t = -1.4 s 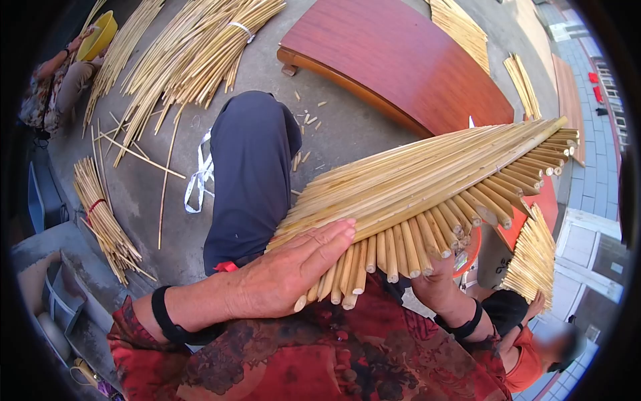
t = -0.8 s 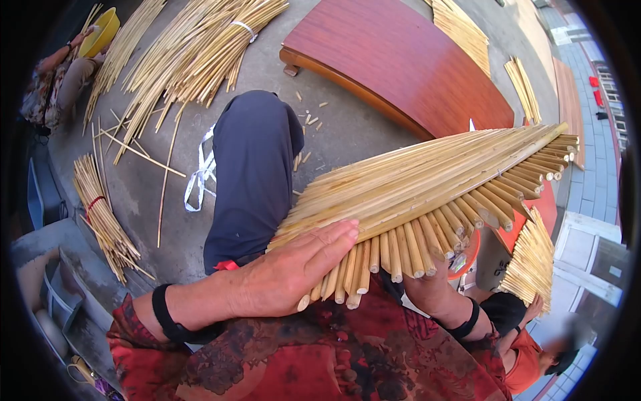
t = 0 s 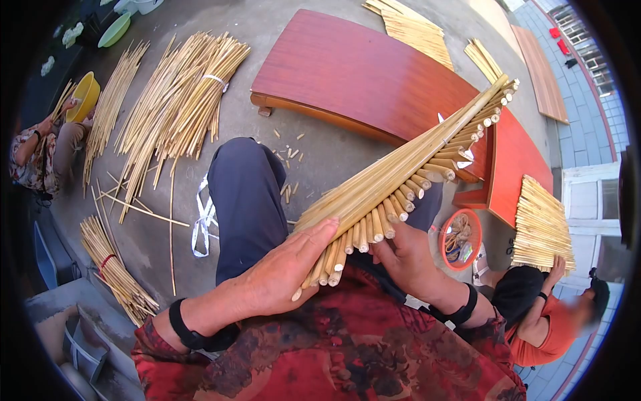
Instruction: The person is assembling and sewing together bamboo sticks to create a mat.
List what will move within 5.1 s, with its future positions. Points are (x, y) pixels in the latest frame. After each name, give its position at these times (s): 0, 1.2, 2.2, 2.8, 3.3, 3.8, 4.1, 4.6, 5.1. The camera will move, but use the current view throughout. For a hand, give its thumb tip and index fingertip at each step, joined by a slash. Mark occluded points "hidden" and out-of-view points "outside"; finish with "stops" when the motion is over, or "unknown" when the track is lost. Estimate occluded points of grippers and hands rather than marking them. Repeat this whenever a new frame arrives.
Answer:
large bamboo stick mat: (401, 185) (407, 183) (365, 100) (347, 94) (336, 86) (348, 92) stops
red-handled pliers: hidden hidden hidden (421, 228) (415, 219) (452, 207) (486, 160) (370, 174) (349, 167)
left hand: (314, 277)/(338, 221) (321, 295)/(378, 248) (333, 139)/(349, 125) (311, 143)/(330, 132) (303, 151)/(320, 135) (322, 182)/(329, 165) (375, 184)/(382, 164) (362, 158)/(369, 164) (355, 162)/(354, 165)
right hand: (372, 238)/(376, 233) (510, 191)/(466, 172) (443, 208)/(440, 204) (422, 239)/(421, 238) (417, 234)/(416, 235) (454, 218)/(453, 215) (488, 188)/(480, 183) (359, 192)/(366, 186) (350, 186)/(352, 185)

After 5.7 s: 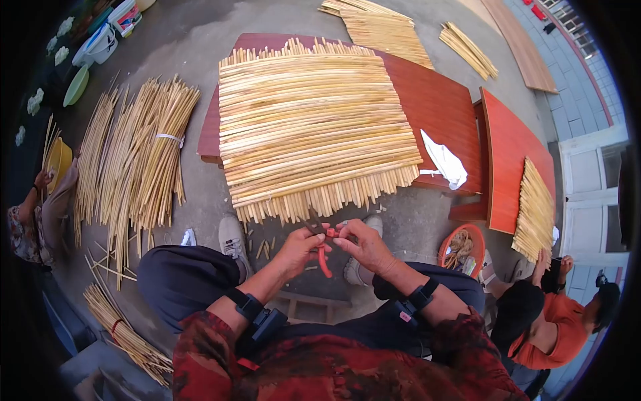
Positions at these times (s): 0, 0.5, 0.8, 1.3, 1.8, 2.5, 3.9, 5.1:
red-handled pliers: (320, 234) (323, 216) (323, 211) (323, 205) (324, 197) (324, 194) (315, 194) (279, 162)
left hand: (324, 233)/(331, 227) (322, 221)/(331, 218) (324, 217)/(334, 215) (325, 212)/(335, 212) (328, 209)/(336, 203) (279, 223)/(285, 231) (272, 193)/(277, 207) (270, 202)/(266, 215)
right hand: (337, 243)/(342, 237) (336, 221)/(336, 211) (333, 215)/(335, 209) (331, 216)/(335, 200) (338, 213)/(338, 192) (333, 199)/(337, 190) (322, 199)/(329, 191) (296, 171)/(301, 157)

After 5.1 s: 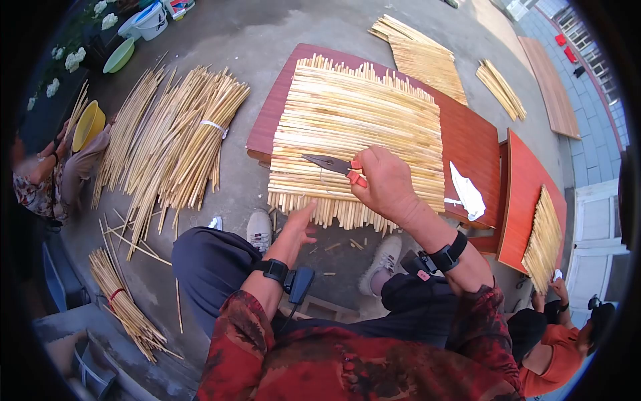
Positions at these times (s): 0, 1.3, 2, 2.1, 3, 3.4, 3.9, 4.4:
large bamboo stick mat: (359, 138) (359, 138) (359, 138) (359, 138) (359, 138) (359, 138) (358, 141) (327, 142)
needle with white thread: (322, 172) (317, 199) (365, 234) (367, 232) (327, 150) (411, 52) (348, 181) (337, 184)
left hand: (314, 204)/(305, 216) (320, 206)/(326, 211) (363, 235)/(368, 237) (361, 233)/(366, 233) (331, 215)/(331, 188) (319, 208)/(314, 194) (308, 205)/(311, 208) (256, 218)/(275, 225)
right hand: (356, 178)/(363, 166) (412, 287)/(417, 285) (449, 255)/(444, 242) (391, 248)/(390, 236) (333, 142)/(329, 147) (413, 62)/(408, 69) (350, 188)/(352, 186) (343, 190)/(345, 178)

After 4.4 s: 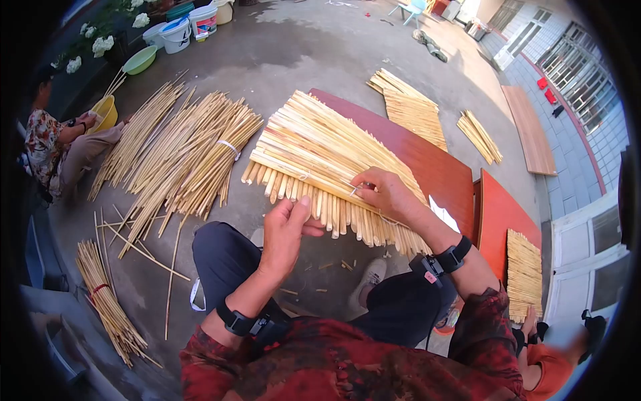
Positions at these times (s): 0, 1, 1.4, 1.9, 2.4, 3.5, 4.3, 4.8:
large bamboo stick mat: (335, 168) (354, 236) (324, 259) (321, 243) (323, 245) (315, 248) (299, 253) (310, 248)
needle with white thread: (355, 188) (411, 224) (328, 240) (315, 225) (314, 227) (316, 151) (325, 153) (313, 134)
left hand: (304, 198)/(313, 208) (363, 236)/(377, 206) (268, 246)/(282, 222) (273, 245)/(267, 233) (270, 229)/(269, 228) (283, 188)/(268, 198) (264, 213)/(259, 215) (258, 216)/(251, 217)
right hand: (359, 192)/(359, 185) (408, 228)/(405, 228) (334, 229)/(330, 229) (324, 226)/(321, 226) (325, 227)/(321, 228) (320, 154)/(315, 151) (332, 157)/(327, 154) (321, 139)/(316, 138)

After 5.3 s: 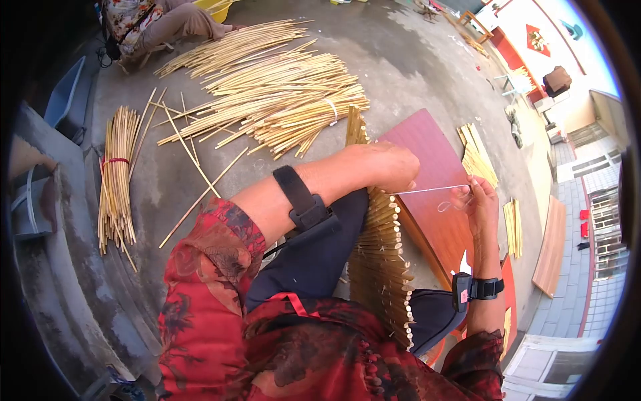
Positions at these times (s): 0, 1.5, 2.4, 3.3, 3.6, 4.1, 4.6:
large bamboo stick mat: (379, 231) (464, 235) (433, 241) (422, 225) stops
needle with white thread: (467, 184) (439, 265) (429, 262) (404, 256) stops
left hand: (409, 183)/(394, 180) (413, 246)/(443, 243) (377, 268)/(389, 263) (376, 259)/(389, 248) stops
right hand: (475, 183)/(470, 184) (445, 275)/(440, 269) (435, 270)/(435, 267) (415, 268)/(409, 257) stops

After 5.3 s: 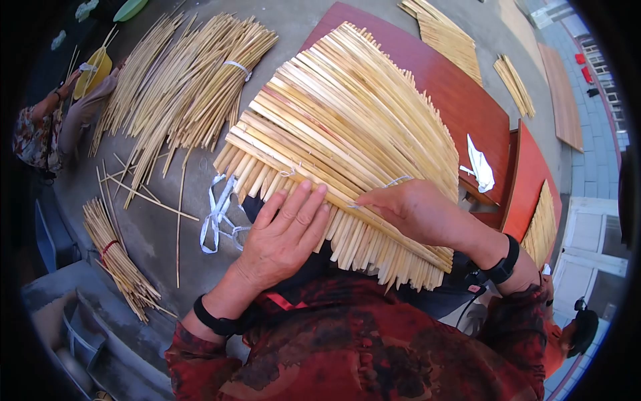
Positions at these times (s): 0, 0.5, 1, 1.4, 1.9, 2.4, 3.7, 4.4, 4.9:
large bamboo stick mat: (351, 150) (356, 150) (354, 151) (347, 151) (345, 152) (341, 145) (331, 148) stops
left hand: (312, 231)/(320, 209) (313, 232)/(323, 210) (315, 230)/(325, 215) (320, 232)/(323, 218) (331, 237)/(330, 219) (335, 240)/(333, 225) (330, 242)/(330, 226) (325, 237)/(326, 220) (324, 239)/(325, 221)
right hand: (380, 208)/(364, 204) (374, 208)/(364, 202) (392, 212)/(388, 205) (384, 214)/(383, 209) (389, 208)/(386, 199) (390, 204)/(387, 195) (370, 209)/(372, 204) (372, 201)/(369, 194) (370, 200)/(367, 190)

